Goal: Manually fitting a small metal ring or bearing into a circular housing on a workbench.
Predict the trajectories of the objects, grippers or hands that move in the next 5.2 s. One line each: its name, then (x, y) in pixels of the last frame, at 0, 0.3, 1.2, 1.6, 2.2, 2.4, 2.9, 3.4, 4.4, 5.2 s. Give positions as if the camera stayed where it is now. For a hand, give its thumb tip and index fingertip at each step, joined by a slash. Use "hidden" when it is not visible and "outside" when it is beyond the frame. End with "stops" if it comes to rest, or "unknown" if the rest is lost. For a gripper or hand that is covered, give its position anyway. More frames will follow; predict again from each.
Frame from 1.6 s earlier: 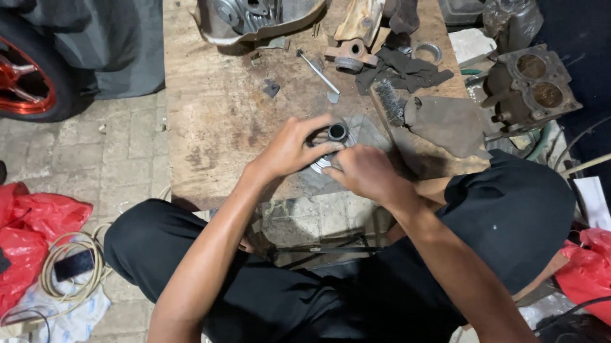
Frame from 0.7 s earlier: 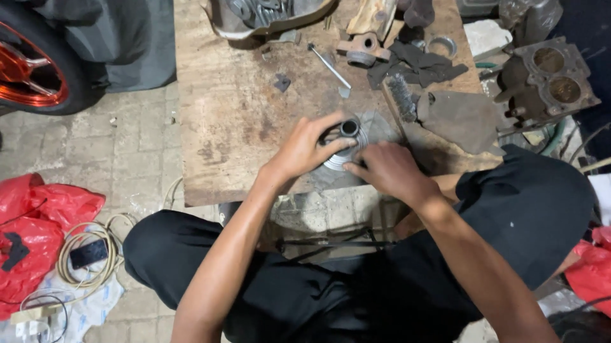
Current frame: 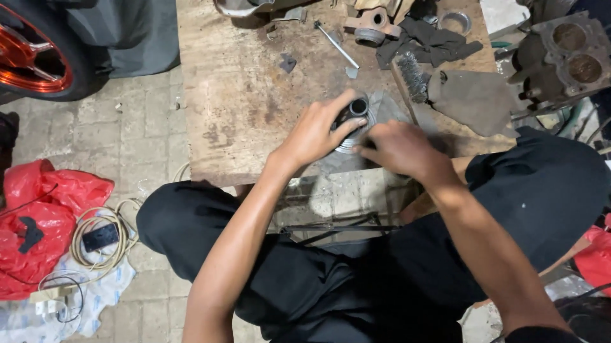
small dark piece of sandpaper: (366, 142) hidden hidden hidden (395, 122) (386, 123) (366, 133) (364, 135) (362, 135) (358, 138)
left hand: (365, 125)/(367, 100) (364, 127)/(366, 100) (362, 126)/(359, 114) (362, 129)/(360, 116) (349, 139)/(356, 119) (346, 139)/(354, 121) (341, 142)/(356, 119) (346, 137)/(359, 113) (344, 136)/(356, 110) (344, 136)/(352, 113)
right hand: (357, 151)/(366, 148) (346, 146)/(358, 144) (342, 149)/(364, 151) (344, 153)/(359, 155) (379, 116)/(395, 133) (372, 125)/(385, 133) (357, 146)/(368, 145) (352, 149)/(364, 137) (351, 151)/(371, 142) (346, 152)/(362, 149)

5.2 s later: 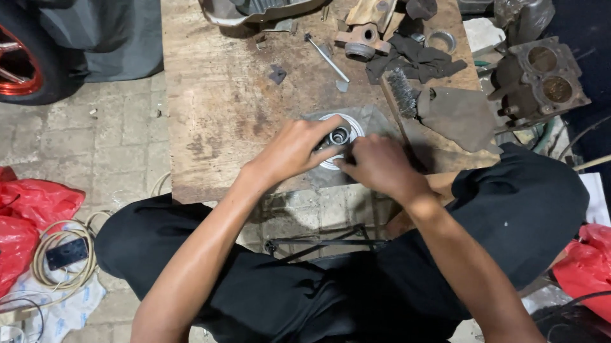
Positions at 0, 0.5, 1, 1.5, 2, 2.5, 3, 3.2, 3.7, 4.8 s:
small dark piece of sandpaper: (348, 154) (352, 154) (356, 154) (360, 154) (365, 148) (358, 151) (353, 154) (353, 154) (371, 148) (347, 153)
right hand: (337, 168)/(353, 165) (334, 170)/(348, 167) (334, 167)/(350, 164) (349, 163)/(366, 159) (349, 161)/(372, 153) (344, 167)/(362, 154) (344, 165)/(358, 154) (344, 158)/(352, 153) (362, 144)/(368, 148) (342, 170)/(345, 154)

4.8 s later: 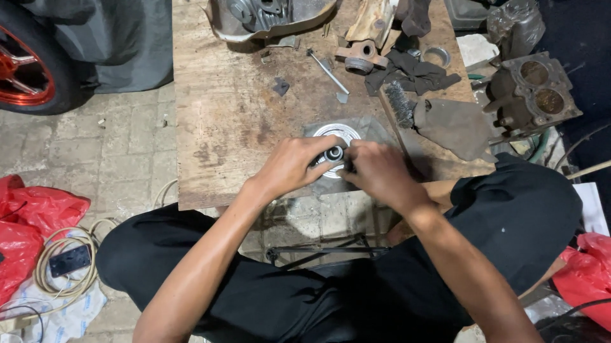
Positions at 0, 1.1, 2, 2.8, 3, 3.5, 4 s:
right hand: (342, 178)/(346, 163) (352, 171)/(359, 163) (348, 174)/(355, 161) (347, 172)/(355, 164) (339, 176)/(351, 165) (342, 174)/(352, 162) (353, 171)/(361, 167)

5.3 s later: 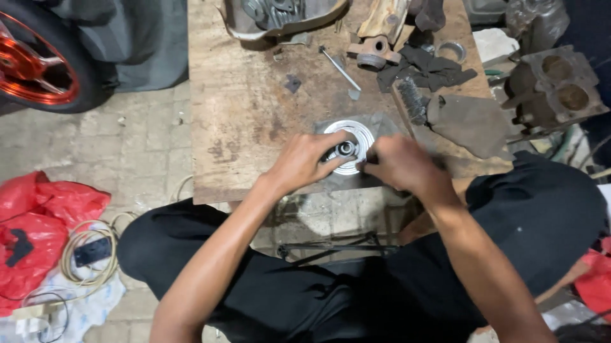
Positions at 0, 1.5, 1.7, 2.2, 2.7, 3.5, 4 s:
small dark piece of sandpaper: (369, 159) (356, 162) (364, 160) (354, 163) (353, 163) (360, 160) (368, 156)
right hand: (361, 169)/(369, 164) (347, 173)/(356, 167) (357, 174)/(367, 161) (345, 175)/(361, 167) (346, 176)/(358, 167) (354, 169)/(361, 162) (356, 168)/(365, 158)

